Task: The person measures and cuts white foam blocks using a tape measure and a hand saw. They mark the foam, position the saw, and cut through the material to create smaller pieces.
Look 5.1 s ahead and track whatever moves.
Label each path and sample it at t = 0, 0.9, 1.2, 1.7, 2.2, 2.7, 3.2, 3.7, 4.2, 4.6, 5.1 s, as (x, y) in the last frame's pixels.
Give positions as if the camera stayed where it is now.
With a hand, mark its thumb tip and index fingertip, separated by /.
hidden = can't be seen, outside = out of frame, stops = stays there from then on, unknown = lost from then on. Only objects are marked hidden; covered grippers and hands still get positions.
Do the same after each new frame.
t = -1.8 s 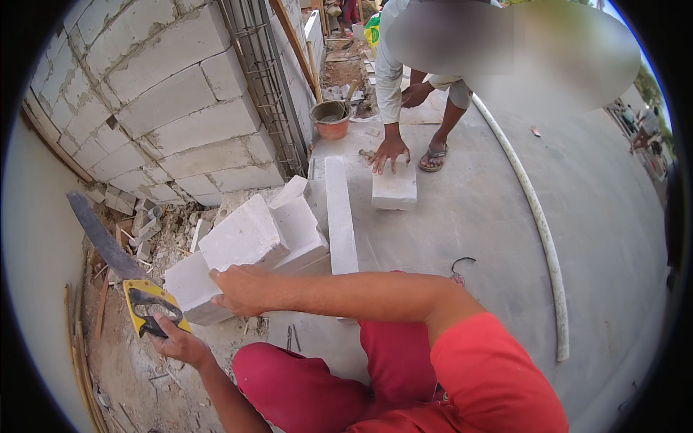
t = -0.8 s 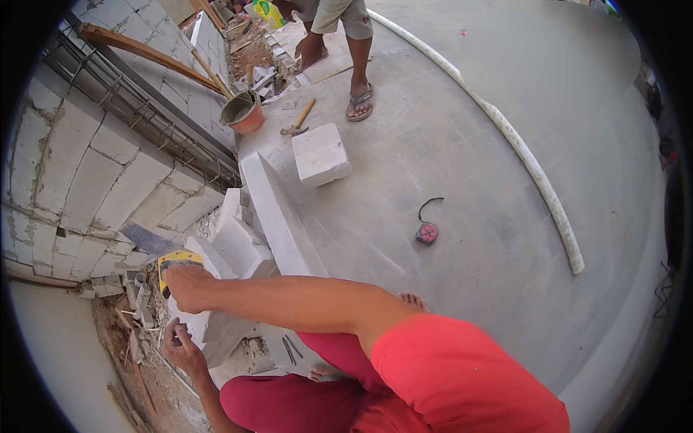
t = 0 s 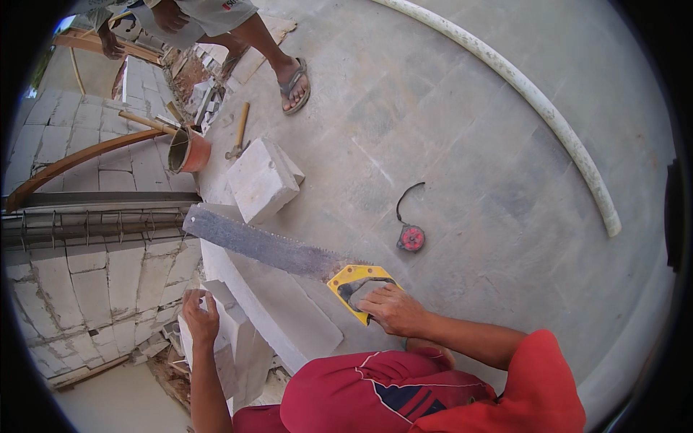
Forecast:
hand saw with yellow handle: (298, 259) (336, 212) (336, 231) stops
square white foam block: (260, 180) (260, 180) (260, 179) (295, 208) (282, 287) (222, 318) (231, 306) (236, 294) (226, 295) (203, 289) (206, 334)
white foam block with slanted edge: (222, 325) (222, 325) (222, 325) (222, 325) (222, 325) (222, 325) (222, 325) (211, 350) (216, 345) (209, 384) (204, 391)
left hand: (207, 296)/(205, 297) (249, 294)/(245, 289) (269, 316)/(267, 310) (285, 260)/(302, 262) (282, 317)/(303, 301) (259, 318)/(272, 300) (261, 395)/(267, 403) (204, 372)/(196, 377) (214, 323)/(185, 314) (223, 364)/(195, 349) (205, 336)/(194, 334)
right hand: (372, 316)/(361, 309) (338, 276)/(344, 255) (282, 182)/(306, 180) (341, 191)/(337, 188) (255, 238)/(269, 211) (214, 282)/(221, 272) (210, 267)/(217, 249) (205, 237)/(218, 239) (205, 272)/(209, 234) (193, 275)/(210, 232) (270, 388)/(264, 371)

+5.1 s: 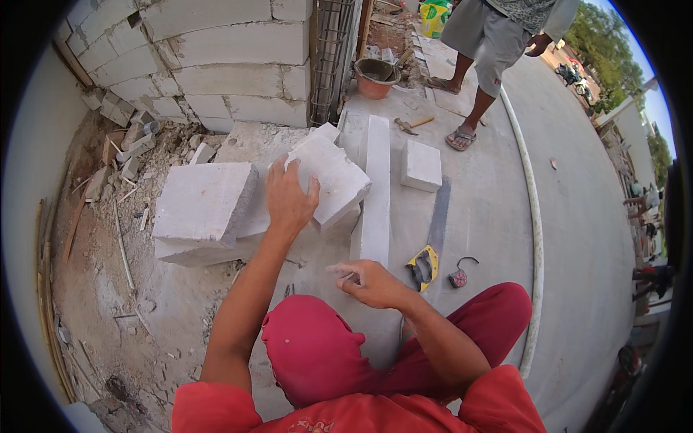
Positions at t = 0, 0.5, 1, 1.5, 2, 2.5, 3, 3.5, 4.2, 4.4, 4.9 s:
red and black tape measure: (458, 278) (458, 278) (465, 232) (288, 215) (247, 174) (257, 157) (259, 156) (261, 157) (258, 157) (260, 157) (259, 173)
left hand: (309, 178)/(293, 162) (347, 163)/(315, 140) (327, 143)/(321, 136) (309, 206)/(304, 193) (274, 167)/(261, 177) (281, 158)/(276, 168) (279, 160)/(280, 168) (280, 160)/(281, 167) (278, 159)/(280, 167) (280, 159)/(280, 167) (279, 176)/(283, 182)
right hand: (342, 279)/(336, 260) (475, 268)/(485, 251) (459, 229)/(459, 230) (300, 201)/(304, 213) (330, 148)/(335, 148) (340, 149)/(340, 140) (344, 148)/(342, 141) (345, 148)/(345, 142) (346, 148)/(344, 143) (350, 148)/(343, 145) (350, 160)/(349, 159)

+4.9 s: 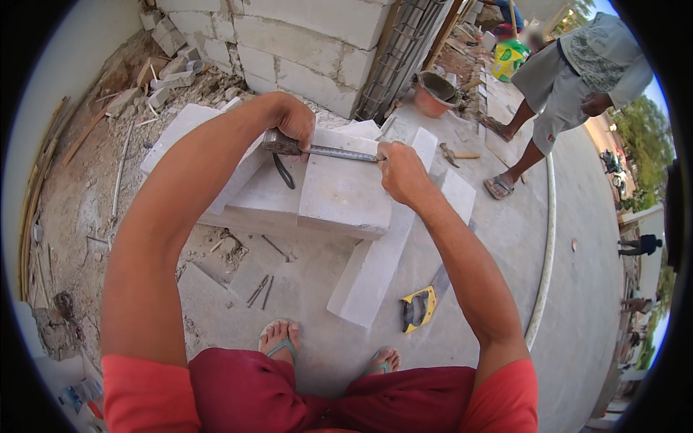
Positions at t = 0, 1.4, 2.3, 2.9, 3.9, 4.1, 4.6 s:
hand saw with yellow handle: (440, 281) (440, 281) (458, 273) (451, 161) (430, 200) (430, 195) (432, 208)
red and black tape measure: (280, 142) (276, 316) hidden hidden hidden hidden hidden
square white foam block: (345, 186) (345, 186) (353, 167) (347, 165) (354, 172) stops
left hand: (301, 153)/(304, 161) (291, 294)/(287, 284) (352, 226)/(356, 162) (358, 118)/(339, 124) (365, 125)/(343, 136) (355, 128)/(339, 133) (352, 134)/(341, 132)
right hand: (386, 164)/(385, 163) (350, 314)/(354, 304) (434, 300)/(441, 302) (476, 255)/(475, 240) (445, 282)/(444, 261) (450, 274)/(444, 268) (450, 279)/(443, 269)

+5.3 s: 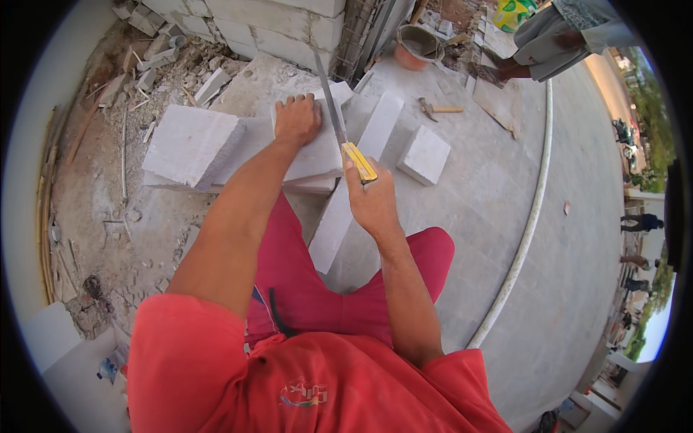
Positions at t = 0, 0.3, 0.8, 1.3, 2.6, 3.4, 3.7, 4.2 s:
hand saw with yellow handle: (335, 119) (338, 164) (336, 139) (342, 139) (342, 166) (344, 163) (357, 211) (347, 185)
right hand: (349, 174)/(354, 174) (359, 225)/(361, 218) (354, 207)/(357, 202) (353, 205)/(356, 200) (357, 235)/(360, 235) (352, 219)/(353, 216) (371, 263)/(369, 262) (363, 248)/(365, 250)

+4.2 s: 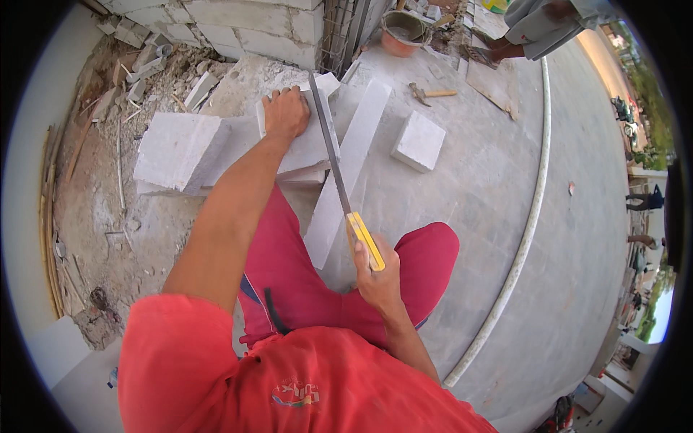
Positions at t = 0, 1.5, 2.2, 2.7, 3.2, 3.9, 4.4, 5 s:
hand saw with yellow handle: (337, 175) (332, 137) (349, 211) (348, 202) (341, 182) (332, 159) (342, 184) (347, 191)
right hand: (359, 242)/(362, 244) (348, 204)/(353, 208) (364, 274)/(365, 270) (371, 260)/(372, 261) (365, 244)/(366, 243) (352, 225)/(356, 220) (360, 245)/(361, 245) (369, 250)/(371, 254)

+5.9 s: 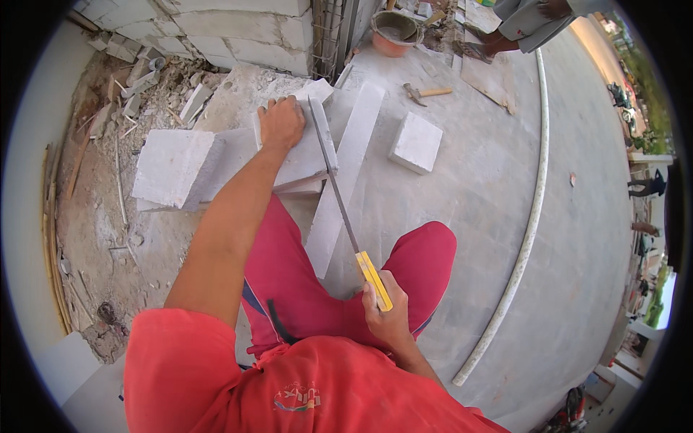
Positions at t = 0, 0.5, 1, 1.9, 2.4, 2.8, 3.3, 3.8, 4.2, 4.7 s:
hand saw with yellow handle: (343, 211) (336, 187) (334, 157) (336, 167) (329, 143) (337, 182) (332, 152) (327, 138) (335, 164) (330, 146)
right hand: (362, 267)/(364, 263) (358, 247)/(362, 250) (351, 220)/(358, 224) (352, 232)/(356, 232) (345, 211)/(352, 212) (352, 246)/(357, 247) (347, 216)/(355, 219) (344, 201)/(352, 205) (352, 231)/(358, 234) (346, 209)/(353, 216)

